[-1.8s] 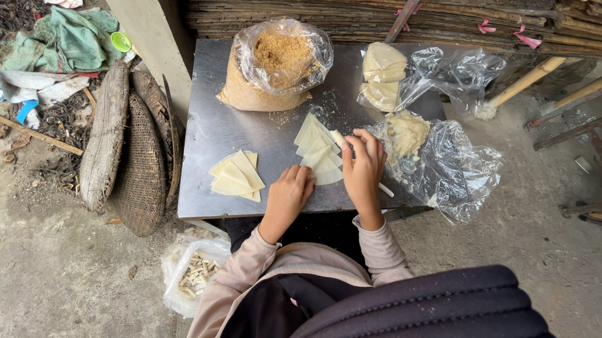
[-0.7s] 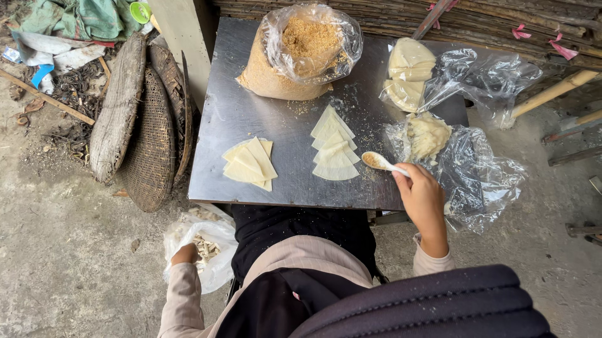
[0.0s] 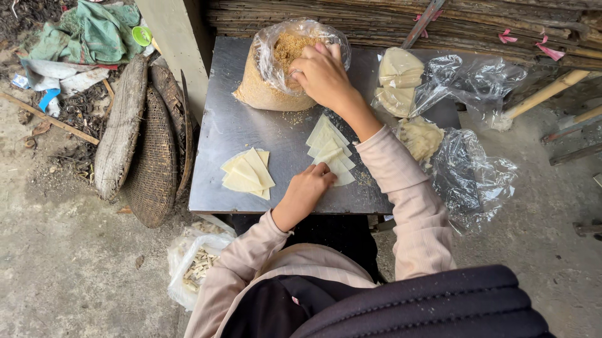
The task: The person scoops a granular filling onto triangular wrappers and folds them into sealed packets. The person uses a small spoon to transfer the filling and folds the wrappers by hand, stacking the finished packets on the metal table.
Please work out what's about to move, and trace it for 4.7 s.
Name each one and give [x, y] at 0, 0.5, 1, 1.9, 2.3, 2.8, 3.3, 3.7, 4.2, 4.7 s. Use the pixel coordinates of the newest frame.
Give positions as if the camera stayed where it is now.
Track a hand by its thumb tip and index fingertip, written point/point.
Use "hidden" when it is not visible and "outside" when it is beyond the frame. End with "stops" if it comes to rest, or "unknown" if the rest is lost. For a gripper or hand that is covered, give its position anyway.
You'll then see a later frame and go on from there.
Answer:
small white spoon: [354, 106] [327, 76] [350, 178] [338, 53] [299, 71] [338, 116] [351, 180] [356, 180] [382, 177] [397, 186]
triangular pastry wrapper: [340, 175] [338, 188] [340, 190] [340, 190] [340, 190] [340, 190] [340, 190] [340, 190] [339, 189] [334, 188]
left hand: [329, 184]/[334, 178] [332, 204]/[333, 194] [327, 199]/[325, 195] [327, 200]/[328, 194] [325, 200]/[328, 192] [323, 199]/[326, 192] [325, 200]/[325, 195] [325, 200]/[326, 194] [326, 201]/[333, 190] [327, 203]/[331, 193]
right hand: [293, 73]/[293, 72] [347, 79]/[344, 75] [361, 184]/[361, 176] [352, 57]/[350, 52] [304, 62]/[298, 70] [360, 113]/[353, 114] [366, 181]/[363, 177] [371, 183]/[367, 179] [398, 178]/[397, 175] [347, 206]/[345, 191]

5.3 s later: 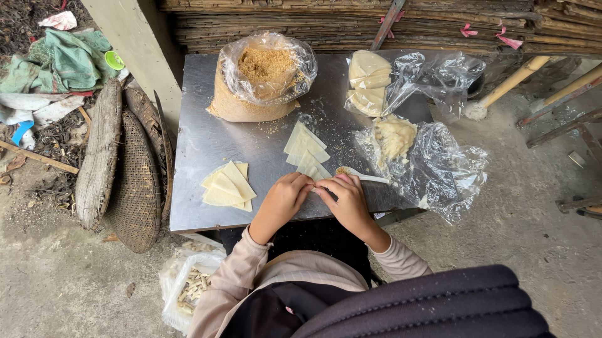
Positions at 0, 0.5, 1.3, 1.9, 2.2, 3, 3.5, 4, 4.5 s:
triangular pastry wrapper: [313, 186] [313, 180] [313, 181] [312, 179] [311, 178] [310, 174] [310, 170] [308, 162] [308, 160]
left hand: [311, 188]/[311, 184] [310, 180]/[311, 174] [311, 184]/[311, 179] [310, 181]/[309, 176] [310, 178]/[310, 173] [310, 177]/[309, 169] [305, 182]/[307, 166] [302, 188]/[300, 184] [301, 189]/[299, 185]
right hand: [316, 190]/[318, 183] [316, 179]/[317, 174] [317, 181]/[316, 175] [315, 183]/[314, 173] [315, 180]/[315, 169] [317, 177]/[313, 169] [322, 171]/[313, 164] [326, 172]/[311, 153] [318, 161]/[317, 153]

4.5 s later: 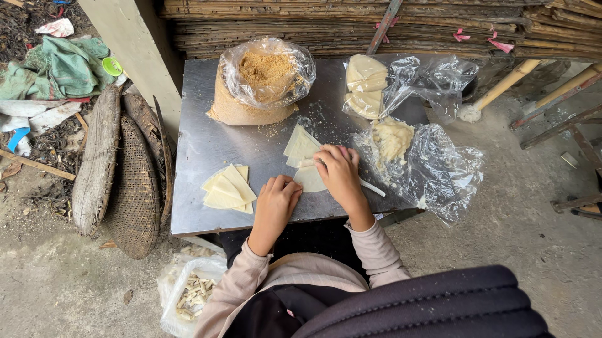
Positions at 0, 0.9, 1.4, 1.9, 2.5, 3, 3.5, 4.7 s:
small white spoon: [369, 186] [369, 186] [354, 179] [333, 184] [317, 187] [345, 173] [315, 77] [314, 175]
triangular pastry wrapper: [307, 163] [292, 210] hidden hidden hidden hidden hidden hidden
left hand: [301, 191]/[298, 187] [293, 216]/[290, 201] [198, 291]/[187, 288] [209, 283]/[198, 280] [290, 203]/[288, 196] [291, 194]/[289, 190] [287, 201]/[289, 194] [287, 204]/[290, 199]
right hand: [316, 164]/[315, 156] [308, 204]/[304, 189] [365, 187]/[367, 185] [350, 184]/[350, 184] [336, 193]/[329, 185] [361, 181]/[358, 174] [337, 80]/[335, 74] [329, 168]/[325, 167]

